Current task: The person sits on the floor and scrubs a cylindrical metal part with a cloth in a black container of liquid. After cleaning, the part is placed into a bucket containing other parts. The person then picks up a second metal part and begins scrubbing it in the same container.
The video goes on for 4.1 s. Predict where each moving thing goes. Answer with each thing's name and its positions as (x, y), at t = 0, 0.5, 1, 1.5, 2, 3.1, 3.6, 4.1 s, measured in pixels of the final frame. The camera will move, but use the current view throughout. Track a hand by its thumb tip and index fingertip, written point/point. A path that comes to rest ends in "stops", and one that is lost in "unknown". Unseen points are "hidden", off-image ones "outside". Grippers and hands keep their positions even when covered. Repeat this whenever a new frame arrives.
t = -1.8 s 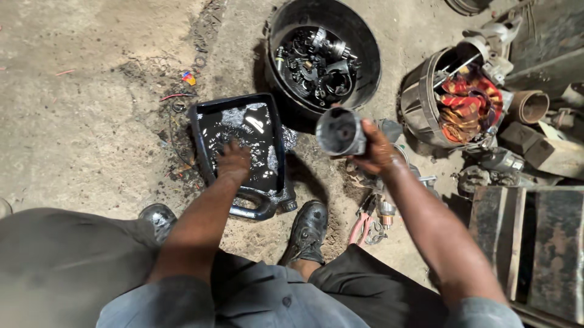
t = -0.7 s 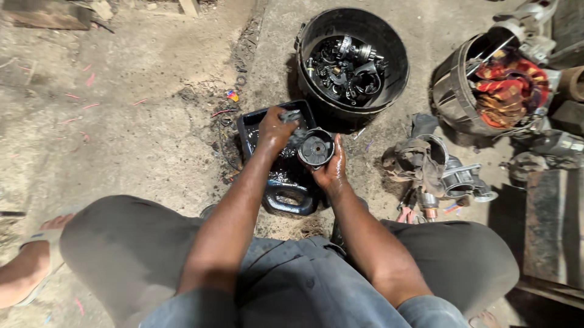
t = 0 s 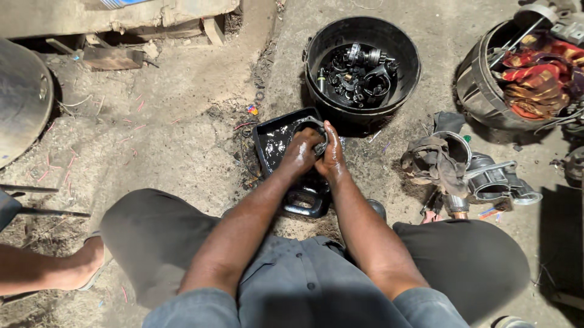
cylindrical metal cup housing: (312, 136) (311, 135) (306, 135) (305, 133) (304, 130) (301, 132) (304, 134) (297, 131)
small dark wet cloth: (318, 146) (314, 136) (309, 132) (305, 127) (312, 137) (307, 141) (301, 131) (302, 135)
left hand: (311, 149)/(321, 139) (306, 142)/(308, 134) (307, 130)/(309, 124) (311, 127)/(310, 120) (303, 138)/(309, 133) (299, 147)/(306, 141) (295, 137)/(296, 130) (304, 152)/(303, 141)
right hand: (328, 123)/(313, 127) (323, 119)/(309, 122) (317, 119)/(304, 122) (317, 116)/(303, 118) (314, 113)/(303, 119) (308, 118)/(298, 118) (316, 116)/(304, 117) (307, 113)/(294, 119)

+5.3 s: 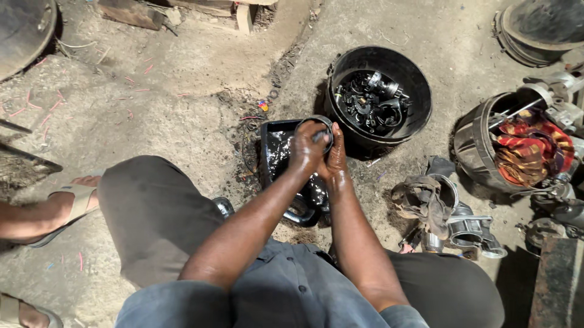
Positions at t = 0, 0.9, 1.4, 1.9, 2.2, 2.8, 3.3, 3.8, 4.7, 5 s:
small dark wet cloth: (320, 137) (323, 145) (325, 141) (325, 132) (328, 151) (328, 143) (322, 135) (325, 145) stops
left hand: (323, 134)/(323, 125) (321, 145)/(325, 139) (328, 145)/(328, 135) (331, 130)/(328, 129) (321, 153)/(321, 146) (320, 154)/(323, 145) (322, 126)/(322, 120) (315, 145)/(317, 140) (327, 135)/(327, 131) (321, 146)/(325, 145)

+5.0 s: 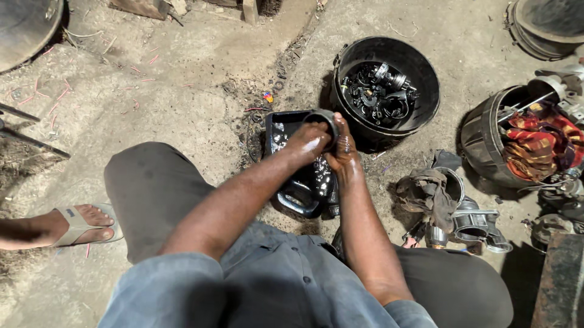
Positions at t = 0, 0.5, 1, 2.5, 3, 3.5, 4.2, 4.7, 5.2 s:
cylindrical metal cup housing: (322, 127) (327, 125) (332, 124) (325, 126) (325, 130) (325, 133) (322, 146) (320, 146) (324, 141)
small dark wet cloth: (332, 135) (331, 139) (336, 131) (331, 134) (331, 140) (320, 131) (305, 129) (297, 128) (318, 145)
left hand: (325, 138)/(329, 137) (330, 137)/(334, 131) (334, 130)/(338, 123) (331, 139)/(337, 134) (334, 142)/(340, 135) (306, 122)/(313, 124) (290, 150)/(293, 140) (302, 135)/(297, 130) (307, 137)/(310, 129)
right hand: (338, 114)/(325, 113) (343, 113)/(327, 113) (354, 119)/(332, 117) (345, 117)/(328, 114) (346, 116)/(330, 117) (346, 119)/(327, 120) (345, 131)/(324, 134) (340, 132)/(323, 135) (337, 126)/(330, 127)

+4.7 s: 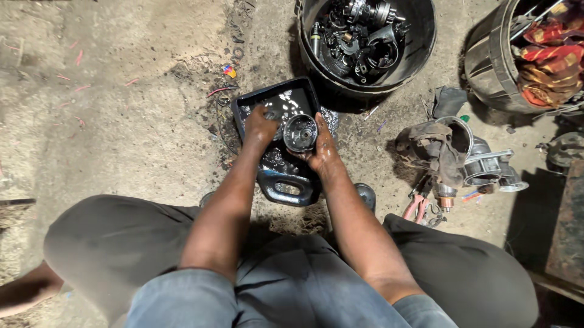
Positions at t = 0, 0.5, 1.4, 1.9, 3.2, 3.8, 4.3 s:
cylindrical metal cup housing: (301, 134) (303, 130) (300, 123) (300, 124) (293, 126) (296, 119) (292, 129)
small dark wet cloth: (272, 115) (299, 134) (307, 140) (304, 140) (301, 137) (304, 130) (290, 137)
left hand: (279, 123)/(273, 116) (284, 127)/(285, 117) (296, 140)/(306, 130) (290, 143)/(302, 133) (294, 134)/(301, 126) (302, 131)/(309, 123) (288, 113)/(291, 119)
right hand: (321, 112)/(302, 118) (315, 110)/(307, 111) (316, 106)/(308, 102) (320, 105)/(308, 106) (310, 111)/(299, 115) (316, 103)/(301, 105) (296, 120)/(292, 111)

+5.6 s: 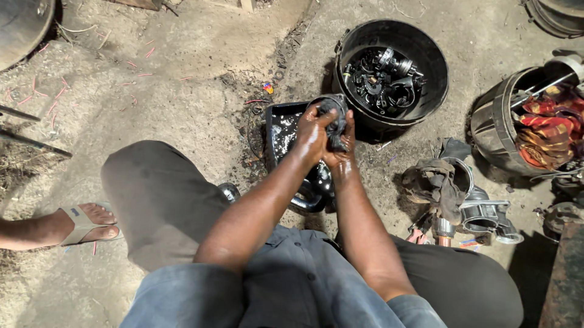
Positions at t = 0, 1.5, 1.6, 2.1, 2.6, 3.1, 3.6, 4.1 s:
cylindrical metal cup housing: (329, 116) (321, 122) (325, 121) (325, 123) (328, 129) (327, 131) (326, 123) (332, 117)
small dark wet cloth: (335, 128) hidden hidden hidden (297, 127) (297, 115) (296, 102) hidden
left hand: (333, 113)/(332, 104) (317, 138)/(322, 135) (318, 132)/(324, 125) (319, 138)/(322, 136) (291, 129)/(292, 122) (288, 151)/(299, 133) (299, 111)/(295, 101) (334, 136)/(340, 126)
right hand: (354, 112)/(328, 109) (339, 110)/(325, 112) (341, 116)/(327, 112) (339, 115)/(333, 113) (353, 114)/(331, 115) (348, 115)/(323, 120) (350, 112)/(328, 112) (352, 113)/(335, 111)

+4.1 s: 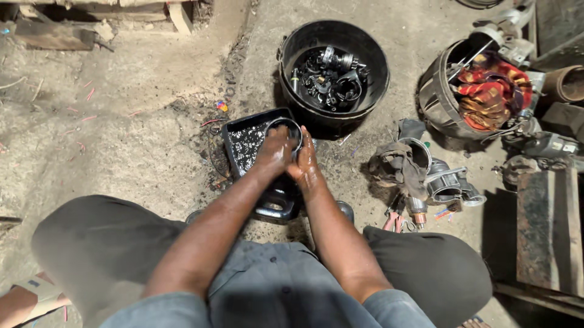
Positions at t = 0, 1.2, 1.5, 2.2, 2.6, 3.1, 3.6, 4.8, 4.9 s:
cylindrical metal cup housing: (286, 134) (281, 135) (276, 133) (282, 130) (276, 136) (277, 132) (275, 129) (282, 133) (284, 135)
left hand: (291, 153)/(294, 142) (286, 130)/(279, 124) (283, 134)/(279, 128) (290, 135)/(292, 134) (284, 153)/(282, 147) (281, 157)/(283, 153) (274, 139)/(273, 124) (273, 144)/(276, 142) (267, 134)/(274, 129)
right hand: (304, 127)/(287, 128) (300, 121)/(284, 123) (294, 121)/(277, 126) (305, 120)/(282, 122) (289, 127)/(277, 128) (293, 125)/(284, 123) (295, 128)/(283, 126) (298, 121)/(280, 124) (301, 119)/(282, 122)

